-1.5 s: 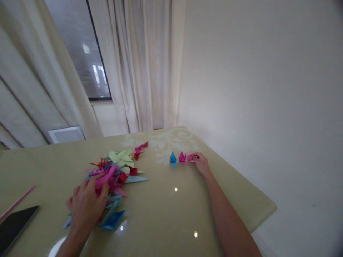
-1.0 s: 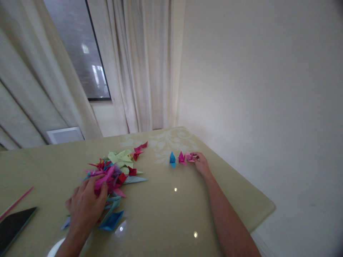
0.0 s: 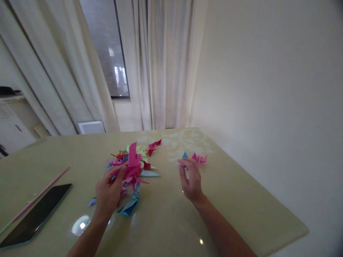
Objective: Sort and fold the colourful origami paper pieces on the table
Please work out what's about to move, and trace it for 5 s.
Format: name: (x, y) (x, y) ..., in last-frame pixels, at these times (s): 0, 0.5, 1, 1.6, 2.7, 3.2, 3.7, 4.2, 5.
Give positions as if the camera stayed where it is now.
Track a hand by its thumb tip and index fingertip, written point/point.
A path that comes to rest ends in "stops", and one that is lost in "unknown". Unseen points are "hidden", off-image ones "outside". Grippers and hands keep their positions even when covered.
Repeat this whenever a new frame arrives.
magenta paper pinwheel: (132, 164) (133, 167) (125, 161) stops
magenta paper crane: (134, 181) (145, 186) (152, 177) (158, 183) (159, 178) (212, 147) (213, 158) (214, 160) (211, 159)
left hand: (125, 168)/(127, 166) (127, 168)/(129, 165) (136, 172)/(136, 165) (153, 183)/(154, 177) (153, 183)/(151, 177) (143, 175)/(141, 169) (131, 170)/(130, 167) (128, 169)/(126, 167) (124, 175)/(124, 173)
right hand: (183, 166)/(178, 162) (156, 183)/(157, 181) (160, 176)/(161, 176) (158, 190)/(157, 178) (162, 178)/(163, 184) (215, 147)/(216, 149) (218, 158)/(216, 159) (218, 159)/(215, 159) (228, 154)/(226, 148)

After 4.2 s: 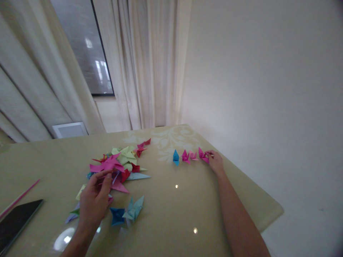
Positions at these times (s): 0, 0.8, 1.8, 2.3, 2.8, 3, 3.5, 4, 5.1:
lavender paper crane: hidden hidden (121, 175) (145, 186) (149, 175) (148, 178) (145, 181) (157, 156) (168, 159)
left hand: (113, 175)/(111, 172) (109, 181)/(109, 179) (117, 176)/(119, 173) (136, 182)/(137, 179) (136, 186)/(137, 184) (145, 190)/(141, 176) (142, 185)/(142, 182) (133, 179)/(134, 177) (129, 180)/(127, 178)
right hand: (207, 153)/(205, 154) (216, 149)/(214, 142) (151, 183)/(145, 182) (146, 187)/(147, 185) (151, 176)/(153, 173) (149, 179)/(151, 176) (150, 179)/(154, 173) (161, 155)/(159, 154) (172, 154)/(170, 155)

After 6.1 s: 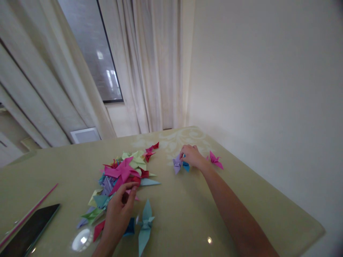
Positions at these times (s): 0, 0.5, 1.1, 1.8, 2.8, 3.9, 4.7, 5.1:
pale blue paper crane: (146, 225) (146, 225) (144, 231) (146, 207) (152, 199) (160, 201) (183, 173) (185, 181)
left hand: (138, 187)/(137, 185) (138, 187)/(137, 186) (149, 223)/(151, 208) (145, 191)/(144, 182) (150, 197)/(153, 186) (160, 203)/(158, 203) (133, 185)/(134, 181) (126, 188)/(127, 182)
right hand: (183, 159)/(180, 160) (182, 159)/(180, 160) (173, 155)/(174, 161) (152, 207)/(151, 197) (163, 190)/(159, 187) (164, 193)/(163, 194) (183, 169)/(182, 170) (184, 179)/(183, 178)

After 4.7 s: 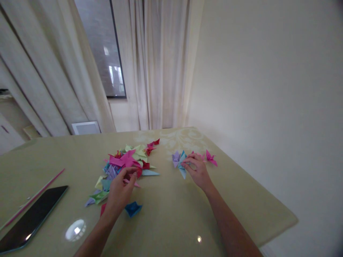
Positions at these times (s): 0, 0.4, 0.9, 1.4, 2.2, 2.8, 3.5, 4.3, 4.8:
pale blue paper crane: (182, 165) (183, 173) (183, 172) (181, 168) stops
blue paper boat: hidden hidden (122, 175) (121, 174) (119, 175) (118, 175) (114, 164) (174, 199) (188, 191)
left hand: (137, 172)/(137, 170) (129, 176)/(129, 172) (124, 173)/(122, 169) (121, 175)/(121, 171) (120, 173)/(121, 169) (120, 173)/(121, 169) (115, 169)/(117, 163) (166, 206)/(177, 198) (135, 214)/(140, 202)
right hand: (182, 162)/(181, 163) (182, 172)/(181, 171) (183, 172)/(181, 170) (181, 167)/(179, 166) (180, 166)/(179, 166) (181, 169)/(180, 169) (181, 169)/(180, 164) (173, 202)/(172, 195) (190, 192)/(190, 192)

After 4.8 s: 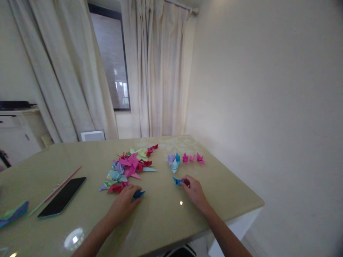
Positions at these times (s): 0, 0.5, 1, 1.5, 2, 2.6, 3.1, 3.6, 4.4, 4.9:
blue paper boat: (138, 194) (156, 188) (183, 179) (186, 181) (183, 181) stops
red paper boat: (115, 188) (115, 188) (115, 188) (119, 186) (160, 199) (198, 180) (197, 180) (189, 180) (192, 179) (194, 179)
red paper boat: (140, 168) (140, 168) (140, 168) (140, 168) (140, 168) (140, 168) (141, 165) (153, 169) (177, 177) (189, 181)
left hand: (137, 198)/(141, 191) (159, 190)/(160, 184) (145, 188)/(146, 181) (118, 187)/(121, 186) (163, 199)/(164, 200) (171, 191)/(175, 182) (143, 172)/(146, 169) (140, 173)/(144, 173) (159, 186)/(167, 178) (150, 162)/(153, 161)
right hand: (180, 182)/(180, 183) (178, 184)/(177, 180) (187, 181)/(186, 183) (191, 183)/(189, 184) (163, 200)/(161, 196) (202, 181)/(203, 183) (198, 187)/(196, 177) (190, 189)/(187, 182) (182, 176)/(182, 178) (198, 182)/(197, 182)

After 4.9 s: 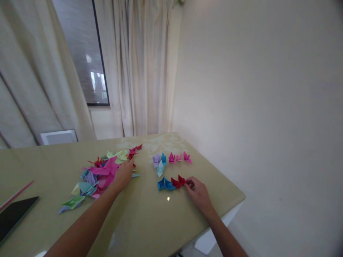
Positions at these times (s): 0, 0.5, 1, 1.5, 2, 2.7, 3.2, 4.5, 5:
magenta paper pinwheel: (107, 169) (107, 169) (107, 169) (107, 169) (107, 169) (107, 169) (107, 169) (160, 143) (156, 147)
red paper boat: (133, 166) (153, 193) (154, 194) (154, 194) (160, 190) stops
red paper boat: (131, 156) (131, 156) (135, 172) (141, 194) (155, 187) stops
left hand: (132, 165)/(136, 164) (152, 181)/(153, 178) (134, 155)/(137, 156) (140, 189)/(142, 186) (155, 194)/(157, 178) (115, 185)/(120, 181) (112, 181)/(117, 178) (120, 165)/(122, 158) (113, 166)/(117, 166)
right hand: (186, 183)/(185, 183) (185, 184)/(184, 179) (188, 187)/(183, 177) (184, 191)/(178, 176) (178, 190)/(177, 176) (179, 189)/(179, 176) (179, 189)/(179, 176) (159, 142)/(159, 141) (163, 134)/(165, 134)

